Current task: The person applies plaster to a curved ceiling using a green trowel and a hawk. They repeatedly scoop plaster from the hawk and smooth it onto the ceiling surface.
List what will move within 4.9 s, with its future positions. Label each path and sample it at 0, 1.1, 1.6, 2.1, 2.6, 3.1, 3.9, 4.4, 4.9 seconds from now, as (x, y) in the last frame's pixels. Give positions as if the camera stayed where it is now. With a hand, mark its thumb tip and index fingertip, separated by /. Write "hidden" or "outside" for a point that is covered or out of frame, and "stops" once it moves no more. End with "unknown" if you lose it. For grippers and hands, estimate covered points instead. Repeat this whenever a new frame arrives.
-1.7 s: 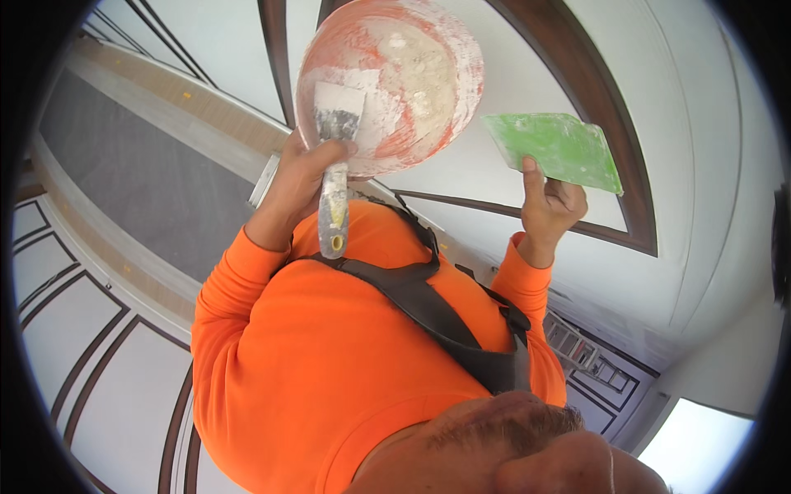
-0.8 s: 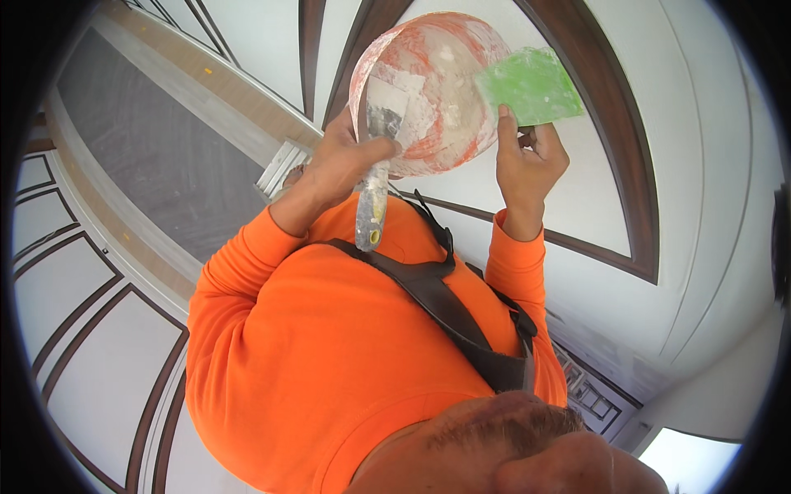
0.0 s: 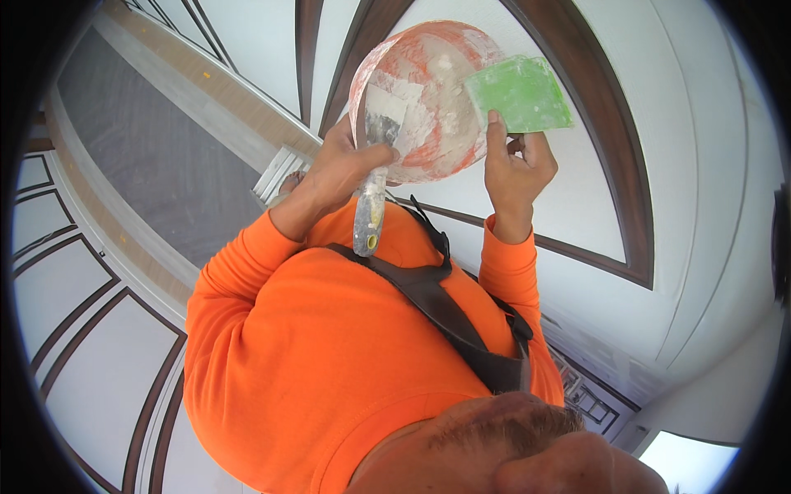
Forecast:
green plastic spreader: (519, 95) (494, 160) (684, 239) (766, 210) hidden hidden hidden hidden hidden
right hand: (496, 117)/(505, 107) (497, 149)/(513, 141) (695, 184)/(696, 190) (758, 182)/(760, 192) (762, 182)/(766, 187) (764, 184)/(766, 188) (769, 170)/(764, 183) (769, 174)/(765, 186) (768, 173)/(769, 179)

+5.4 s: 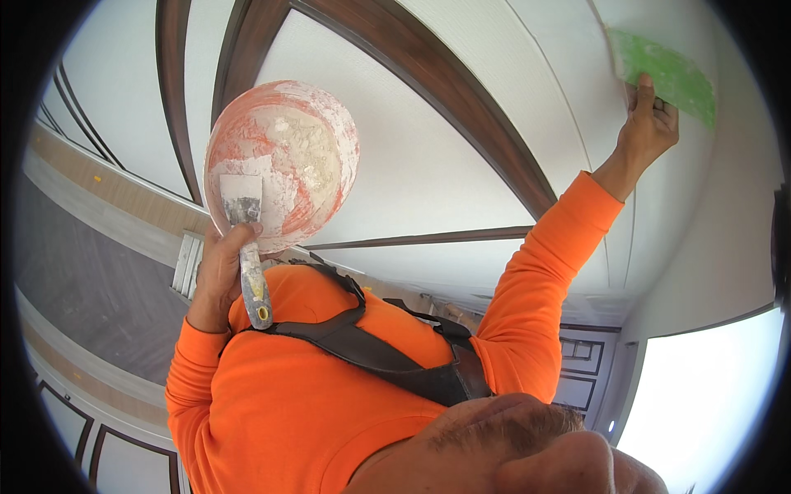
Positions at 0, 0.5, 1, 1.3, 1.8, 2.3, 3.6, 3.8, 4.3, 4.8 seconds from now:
green plastic spreader: (665, 74) (671, 85) (590, 104) (597, 104) (610, 87) (627, 103) (630, 101) (632, 109) (622, 89) (633, 98)
right hand: (648, 73)/(652, 75) (652, 82)/(654, 86) (599, 110)/(609, 105) (599, 93)/(610, 92) (607, 88)/(619, 73) (625, 99)/(632, 87) (623, 100)/(630, 89) (623, 110)/(630, 99) (617, 80)/(623, 78) (623, 97)/(630, 88)

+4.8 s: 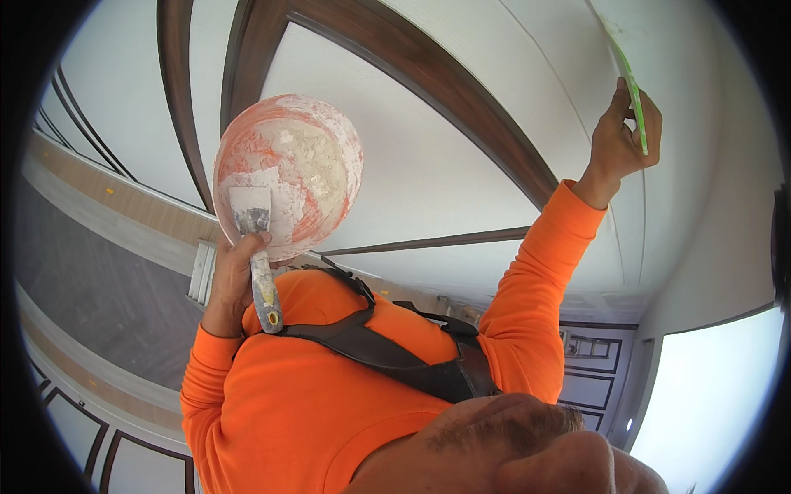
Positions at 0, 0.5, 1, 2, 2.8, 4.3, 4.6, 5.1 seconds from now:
green plastic spreader: (632, 90) (629, 100) (626, 84) (625, 75) (664, 81) (658, 79) (659, 84) (660, 90)
right hand: (622, 90)/(628, 80) (620, 97)/(627, 88) (618, 84)/(623, 70) (614, 69)/(620, 55) (636, 74)/(641, 81) (631, 70)/(632, 78) (629, 73)/(629, 79) (633, 78)/(628, 85)

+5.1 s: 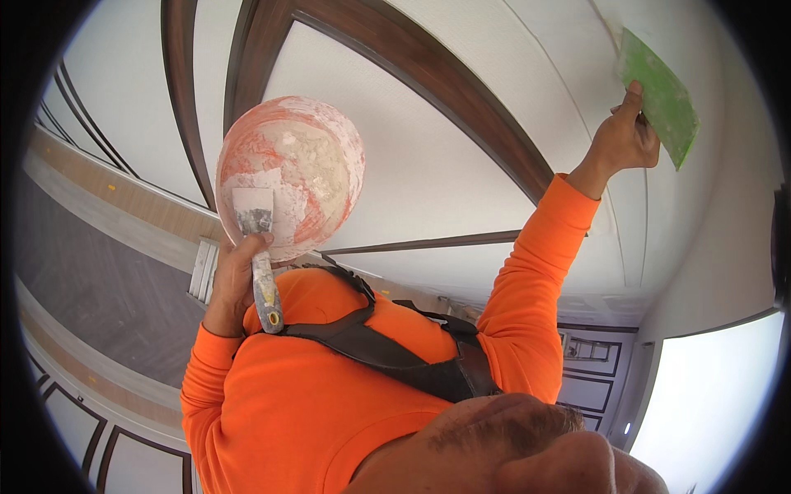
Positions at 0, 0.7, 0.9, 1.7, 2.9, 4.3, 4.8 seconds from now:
orange plaster bowl: (289, 179) (286, 179) (283, 174) stops
green plastic spreader: (661, 95) (629, 145) (454, 148) (386, 187) (425, 183) (562, 135) (608, 142)
right hand: (635, 83)/(629, 90) (596, 128)/(596, 130) (441, 160)/(443, 150) (383, 198)/(382, 195) (413, 194)/(415, 185) (572, 128)/(586, 123) (590, 126)/(599, 122)

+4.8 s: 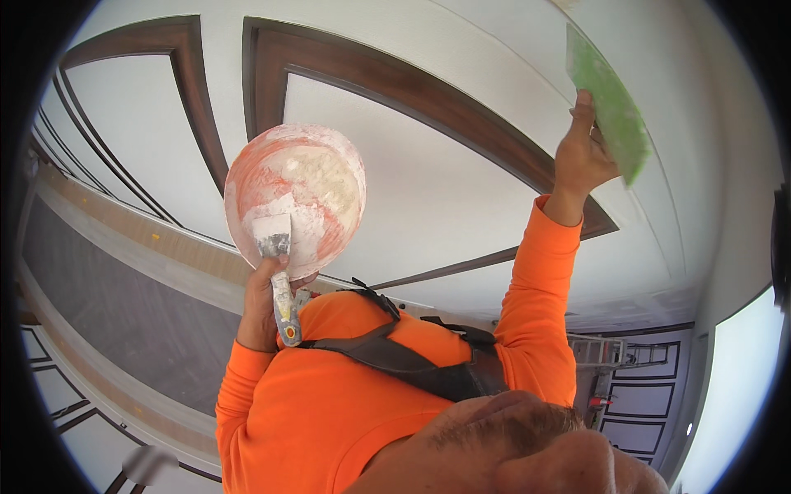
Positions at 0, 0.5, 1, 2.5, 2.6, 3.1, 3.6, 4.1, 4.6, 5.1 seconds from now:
putty knife with gray and yellow handle: (279, 278) (270, 281) (247, 269) (244, 248) (246, 247) (243, 246) (240, 247) (244, 250) stops
green plastic spreader: (609, 105) (403, 193) (393, 240) (399, 263) (398, 264) (398, 266) (403, 266) (411, 275) (418, 269) (417, 269)
left hand: (281, 254)/(292, 239) (278, 259)/(287, 238) (267, 253)/(272, 227) (262, 239)/(276, 221) (262, 238)/(278, 220) (261, 239)/(275, 215) (258, 238)/(273, 219) (263, 239)/(275, 222) stops
right hand: (585, 92)/(595, 87) (399, 209)/(391, 208) (389, 255)/(379, 251) (389, 276)/(383, 269) (388, 276)/(382, 269) (386, 279)/(380, 272) (390, 279)/(386, 272) (393, 283)/(399, 271) (403, 277)/(405, 266) (403, 276)/(404, 263)

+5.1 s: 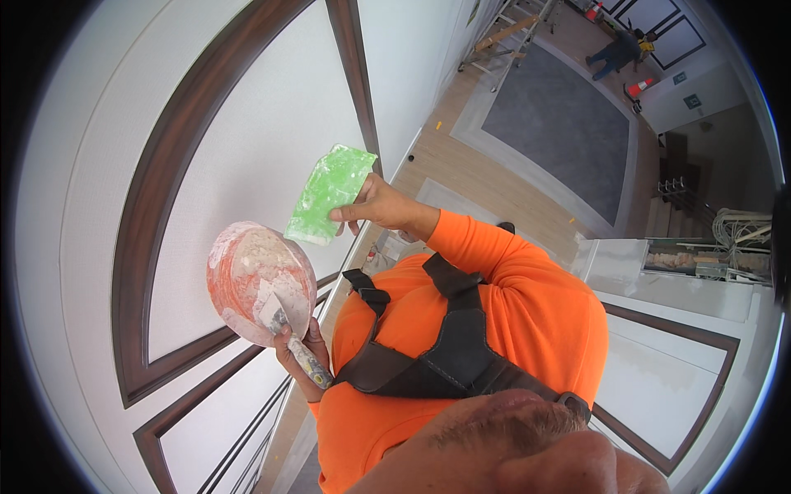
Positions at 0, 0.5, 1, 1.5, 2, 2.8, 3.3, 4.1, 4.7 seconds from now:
putty knife with gray and yellow handle: (293, 342) (293, 343) (294, 342) (297, 343) (300, 342) (309, 334) (315, 317) (318, 312) (319, 310)
green plastic spreader: (330, 195) (332, 194) (333, 193) (324, 188) (286, 174) (218, 68) hidden hidden hidden
left hand: (285, 328)/(278, 308) (285, 327)/(277, 308) (283, 327)/(278, 309) (285, 328)/(278, 310) (287, 329)/(278, 312) (294, 324)/(286, 308) (299, 312)/(290, 295) (299, 309)/(293, 290) (301, 305)/(296, 288)
right hand: (331, 214)/(322, 206) (333, 212)/(324, 204) (333, 217)/(323, 202) (320, 214)/(311, 192) (279, 201)/(272, 192) (193, 108)/(186, 90) unknown

